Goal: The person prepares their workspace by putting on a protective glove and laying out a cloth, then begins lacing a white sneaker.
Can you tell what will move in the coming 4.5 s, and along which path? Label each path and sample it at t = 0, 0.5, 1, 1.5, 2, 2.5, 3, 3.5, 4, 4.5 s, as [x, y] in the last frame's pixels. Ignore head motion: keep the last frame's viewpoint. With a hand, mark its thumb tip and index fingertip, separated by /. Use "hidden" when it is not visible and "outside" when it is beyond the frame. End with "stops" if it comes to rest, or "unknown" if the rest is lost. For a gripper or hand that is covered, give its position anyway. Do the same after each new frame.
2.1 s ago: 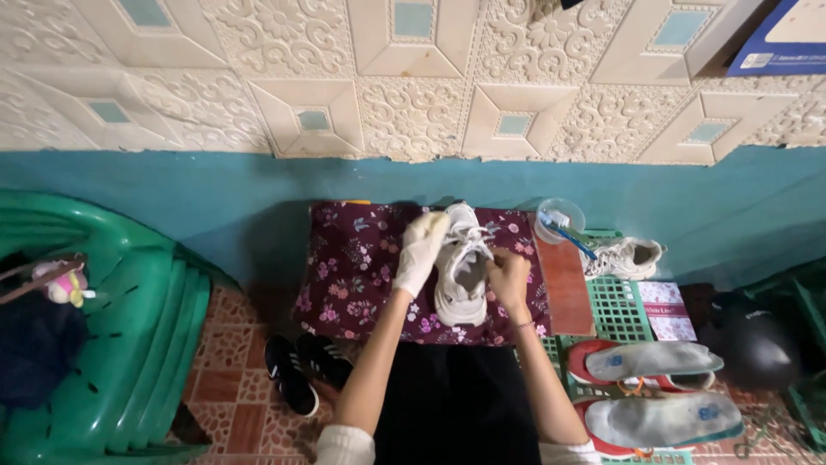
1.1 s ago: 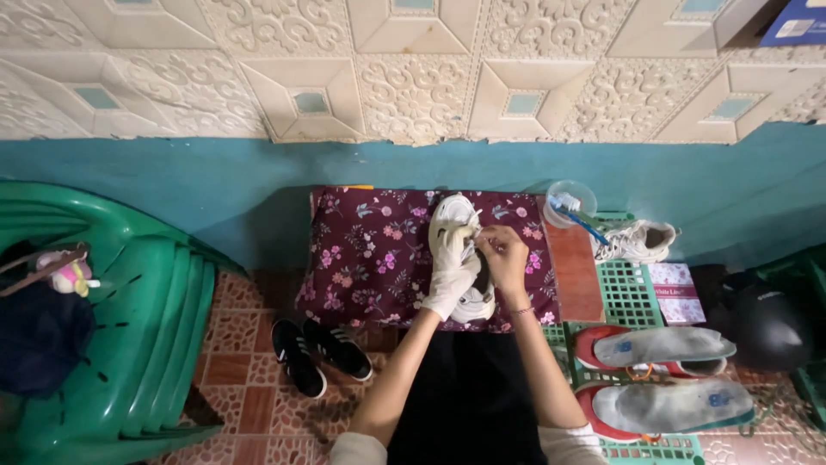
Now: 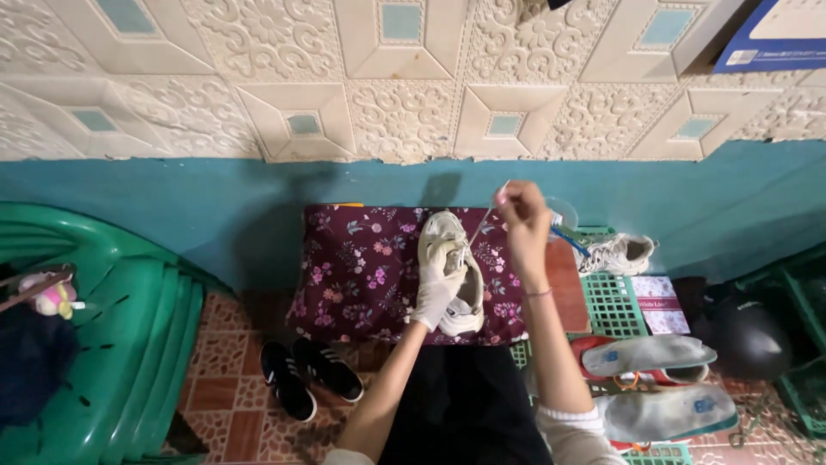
white shoelace: [476, 232] [487, 230] [463, 247] [462, 236] [446, 237] [432, 240] [447, 246] [454, 246] [454, 248] [459, 256]
left hand: [465, 264]/[459, 244] [469, 253]/[460, 254] [472, 235]/[465, 229] [445, 223]/[440, 217] [416, 228]/[404, 210] [421, 239]/[416, 218] [385, 247]/[366, 238] [464, 268]/[442, 234] [453, 273]/[447, 239] [445, 273]/[459, 252]
right hand: [499, 195]/[498, 199] [525, 195]/[525, 193] [461, 255]/[465, 246] [488, 247]/[487, 238] [468, 255]/[474, 240] [473, 246]/[478, 225] [511, 236]/[510, 227] [461, 272]/[460, 243] [469, 267]/[466, 239] [471, 268]/[470, 245]

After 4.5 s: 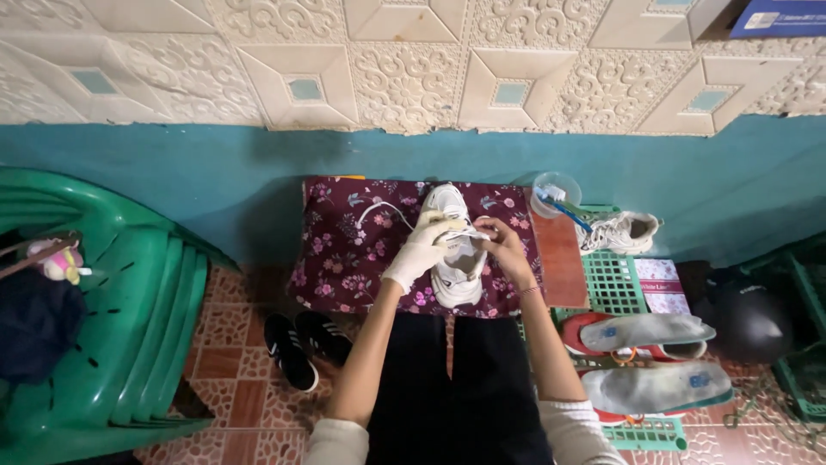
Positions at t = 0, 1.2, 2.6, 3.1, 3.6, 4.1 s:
white shoelace: [462, 230] [461, 224] [444, 223] [464, 224] [471, 229] [471, 230]
left hand: [447, 246]/[462, 225] [455, 243]/[460, 221] [427, 217]/[423, 213] [459, 227]/[457, 221] [472, 237]/[461, 231] [465, 239]/[457, 234]

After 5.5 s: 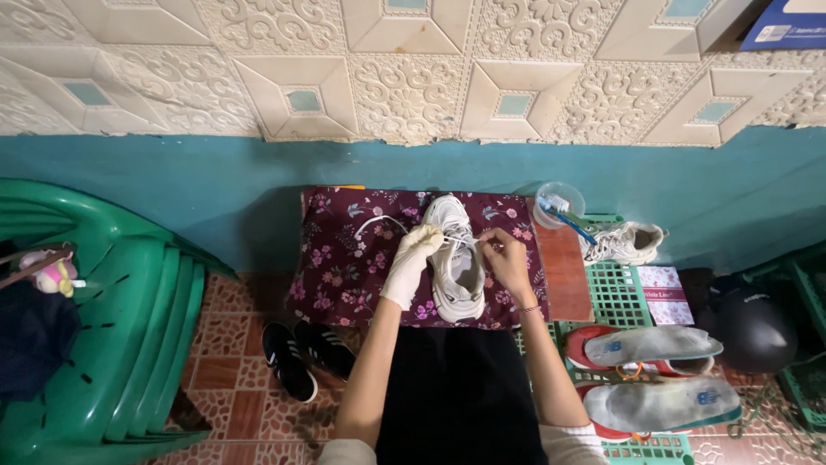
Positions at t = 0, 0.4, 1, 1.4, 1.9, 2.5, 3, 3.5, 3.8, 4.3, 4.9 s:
white shoelace: [458, 239] [470, 242] [475, 243] [477, 245] [477, 245] [495, 238] [495, 236] [501, 231] [506, 232] [516, 230] [513, 237]
left hand: [443, 239]/[441, 231] [461, 243]/[460, 236] [465, 249]/[462, 245] [463, 250]/[460, 245] [472, 251]/[464, 241] [490, 243]/[488, 242] [483, 242]/[478, 240] [494, 233]/[492, 232] [486, 240]/[482, 242] [519, 236]/[520, 220] [502, 244]/[499, 242]
right hand: [482, 246]/[478, 240] [484, 246]/[480, 238] [488, 245]/[483, 243] [487, 244]/[487, 250] [486, 242]/[483, 240] [502, 232]/[502, 229] [512, 236]/[514, 230] [521, 233]/[519, 222] [557, 222]/[555, 216] [527, 230]/[527, 222] [530, 231]/[531, 225]

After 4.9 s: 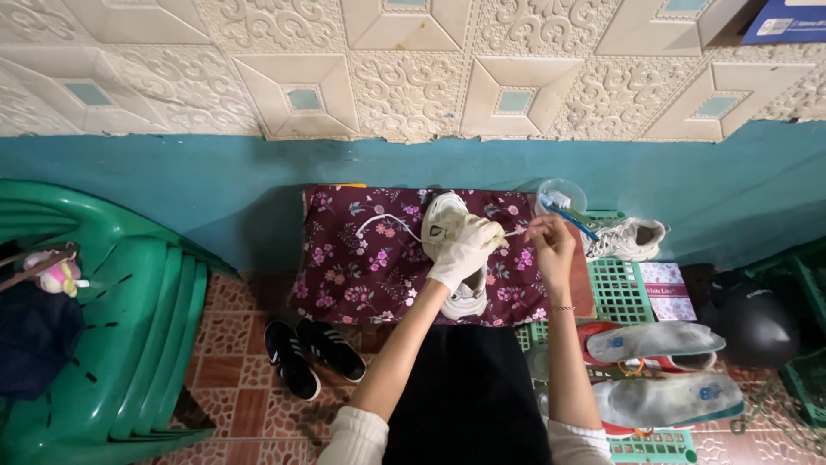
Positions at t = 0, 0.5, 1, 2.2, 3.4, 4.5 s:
white shoelace: [511, 234] [515, 229] [492, 237] [473, 237] stops
left hand: [500, 241]/[497, 239] [487, 238]/[481, 236] [480, 232]/[480, 236] [468, 249]/[462, 244] [476, 246]/[470, 240] [478, 242]/[473, 236]
right hand: [529, 228]/[529, 221] [594, 219]/[600, 213] [532, 235]/[528, 229] [478, 245]/[473, 238] [478, 247]/[478, 236] [485, 240]/[480, 234]

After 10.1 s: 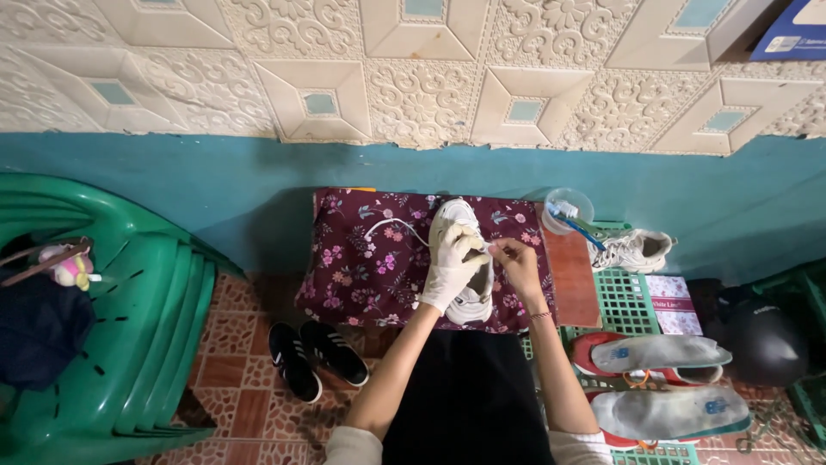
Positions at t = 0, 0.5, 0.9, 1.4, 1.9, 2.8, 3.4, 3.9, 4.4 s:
white shoelace: [485, 247] [485, 247] [487, 244] [488, 244] [468, 238] stops
left hand: [489, 255]/[479, 249] [484, 249]/[476, 250] [476, 257]/[469, 241] [465, 253]/[467, 244] [464, 264]/[450, 235] [462, 257]/[463, 233] [460, 259]/[455, 230] [469, 246]/[473, 226] [456, 247]/[468, 233]
right hand: [487, 246]/[489, 245] [485, 247]/[484, 242] [500, 244]/[497, 236] [517, 241]/[515, 233] [488, 248]/[491, 232] [484, 256]/[472, 254] [486, 245]/[482, 237] [473, 260]/[481, 236] [514, 258]/[521, 227]

